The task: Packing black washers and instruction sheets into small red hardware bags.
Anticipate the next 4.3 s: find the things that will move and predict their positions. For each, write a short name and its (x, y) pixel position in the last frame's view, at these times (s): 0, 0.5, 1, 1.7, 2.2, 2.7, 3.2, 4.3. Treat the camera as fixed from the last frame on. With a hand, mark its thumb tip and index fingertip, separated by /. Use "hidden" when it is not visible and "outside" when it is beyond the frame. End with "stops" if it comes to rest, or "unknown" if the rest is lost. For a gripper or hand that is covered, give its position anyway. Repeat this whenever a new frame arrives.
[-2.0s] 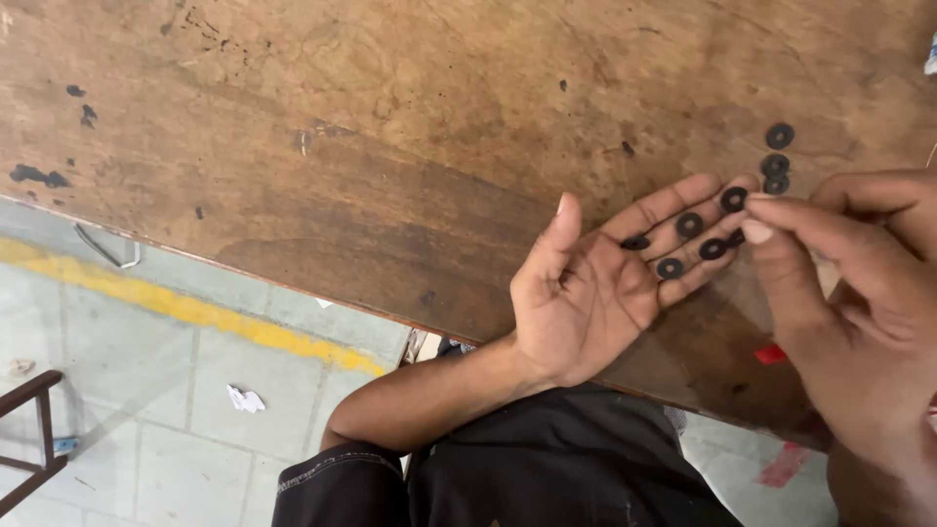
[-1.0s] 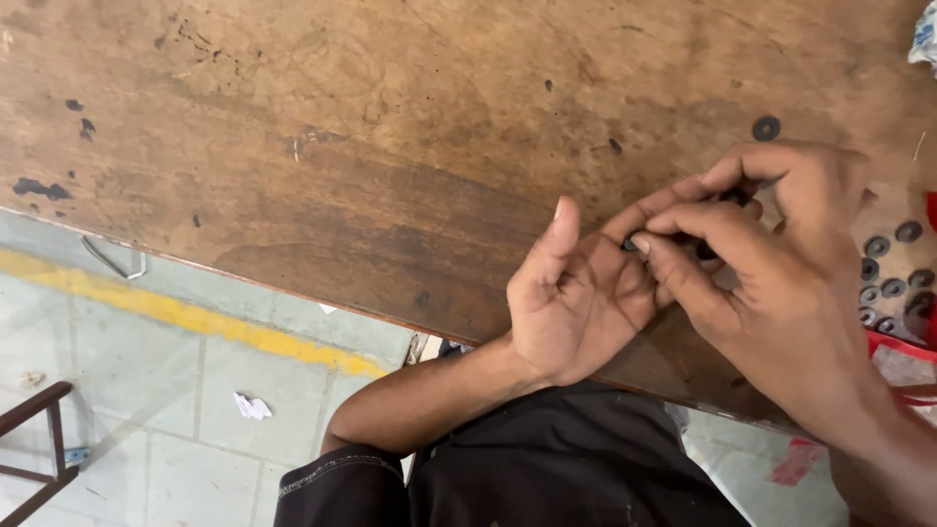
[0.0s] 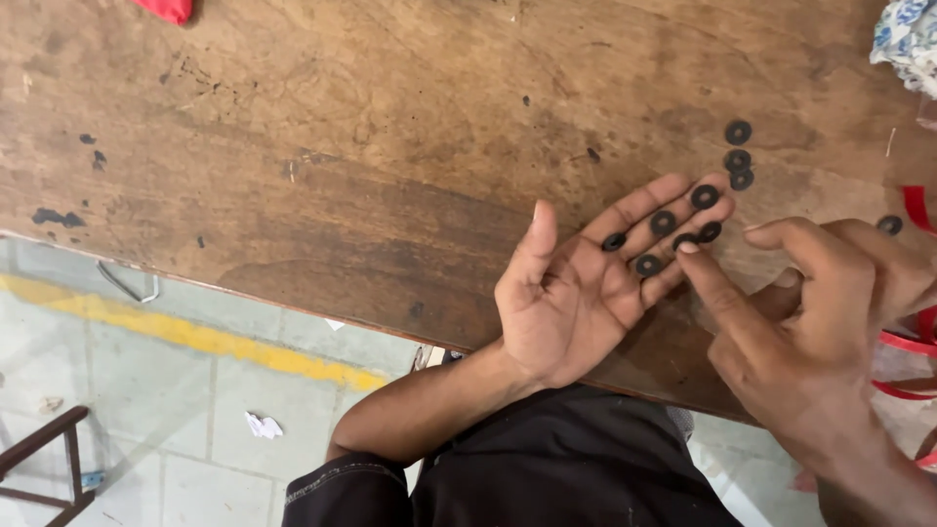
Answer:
handful of black washers: (669, 234) (660, 236) (664, 258) (655, 271) (651, 278) (648, 283) (663, 275) (675, 353)
small red hardware bag: hidden hidden hidden hidden hidden hidden outside (531, 283)
left hand: (538, 197)/(684, 178) (531, 203)/(674, 182) (559, 217)/(685, 204) (633, 389)/(727, 246) outside outside outside (587, 331)/(590, 285)
right hand: (726, 286)/(692, 254) (758, 303)/(710, 248) (817, 258)/(805, 218) (705, 251)/(647, 210) (701, 242)/(641, 225) (698, 250)/(643, 232) (722, 241)/(655, 226) (741, 317)/(646, 292)

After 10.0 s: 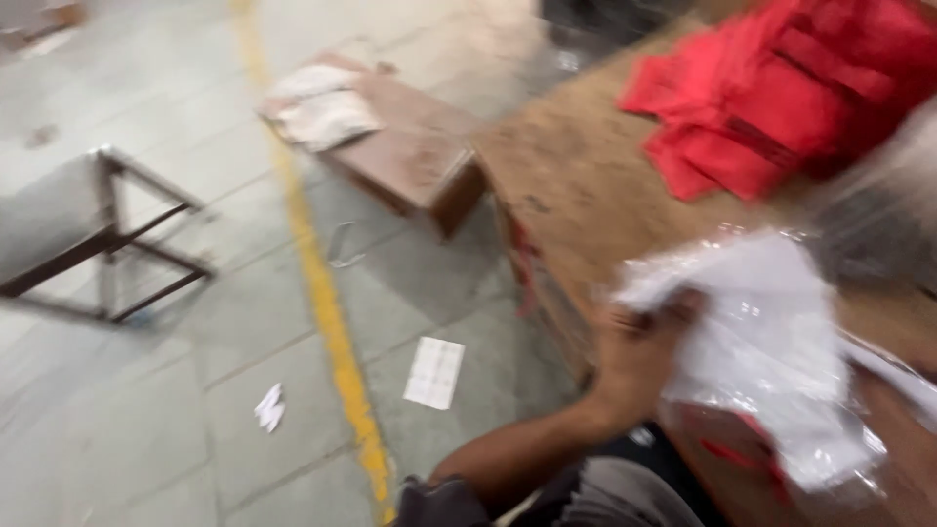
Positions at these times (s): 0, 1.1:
instruction sheet in clear sleeve: (754, 344) (718, 339)
left hand: (691, 300)/(699, 292) (701, 321)/(694, 305)

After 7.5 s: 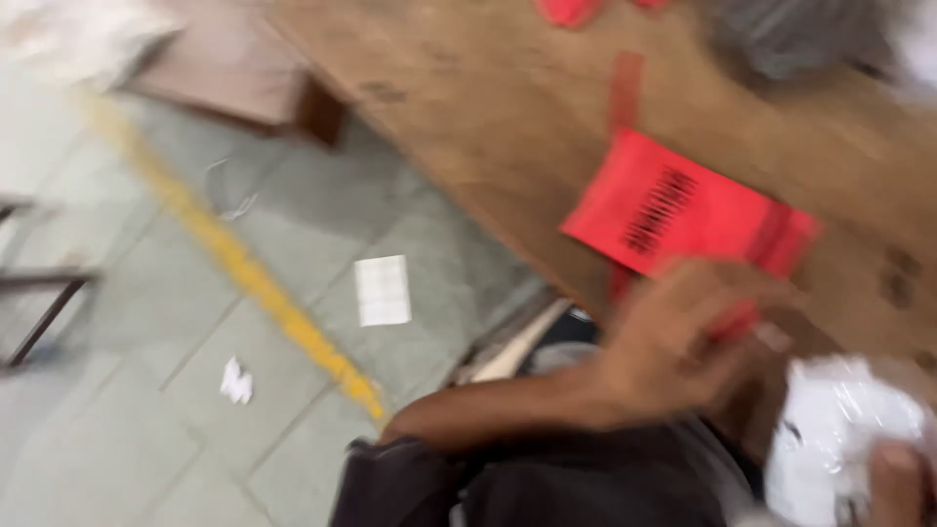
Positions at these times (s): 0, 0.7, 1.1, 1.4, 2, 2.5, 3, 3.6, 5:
small red hardware bag: (685, 222) (709, 269) (713, 270) (711, 265) (713, 263) (695, 266) (692, 284) (702, 285) (714, 230)
instruction sheet in clear sleeve: hidden (818, 373) (758, 388) (739, 390) (769, 366) (753, 333) hidden hidden hidden
left hand: (758, 343)/(769, 314) (764, 321)/(751, 310) (768, 331)/(761, 319) (760, 323)/(760, 309) (749, 332)/(757, 311) (760, 342)/(766, 316) (725, 318)/(769, 271) (738, 356)/(765, 276) (705, 321)/(718, 302)

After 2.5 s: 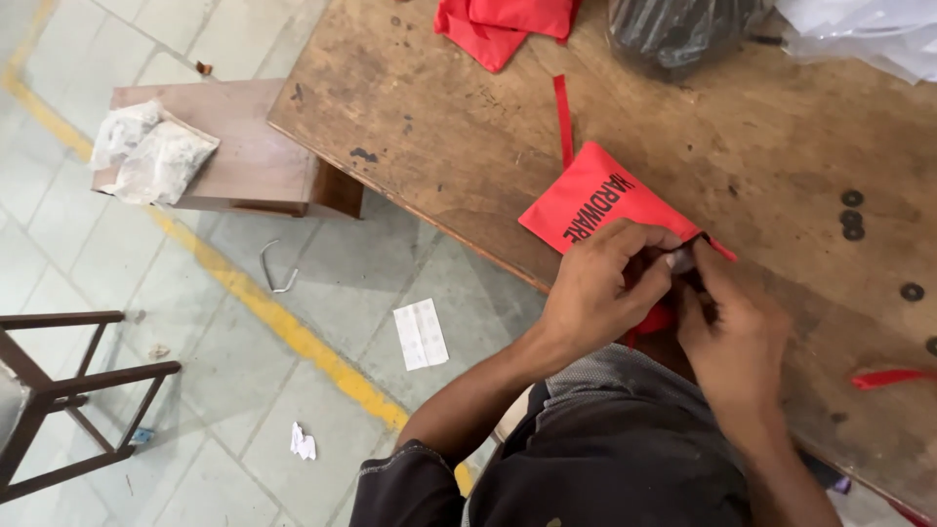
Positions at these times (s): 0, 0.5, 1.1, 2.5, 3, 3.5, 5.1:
small red hardware bag: (608, 217) (617, 234) (620, 232) (653, 182) (672, 149) hidden outside
left hand: (668, 266)/(668, 241) (645, 254)/(664, 201) (667, 285)/(664, 207) (673, 268)/(683, 247) (684, 234)/(691, 217) unknown

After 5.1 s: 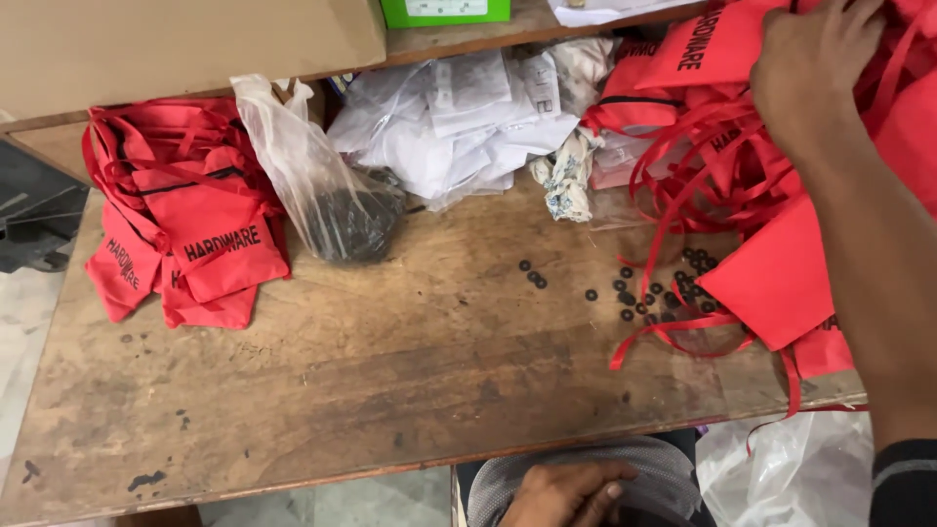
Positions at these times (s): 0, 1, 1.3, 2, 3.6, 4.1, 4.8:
translucent plastic bag of washers: (325, 187) (325, 187) (325, 187) (325, 187) (398, 289) (381, 277) (282, 256)
left hand: (616, 488)/(627, 477) (612, 510)/(621, 487) (575, 464)/(586, 444) (484, 439)/(494, 423) (498, 434)/(503, 418) (501, 432)/(506, 417) (476, 438)/(482, 421)

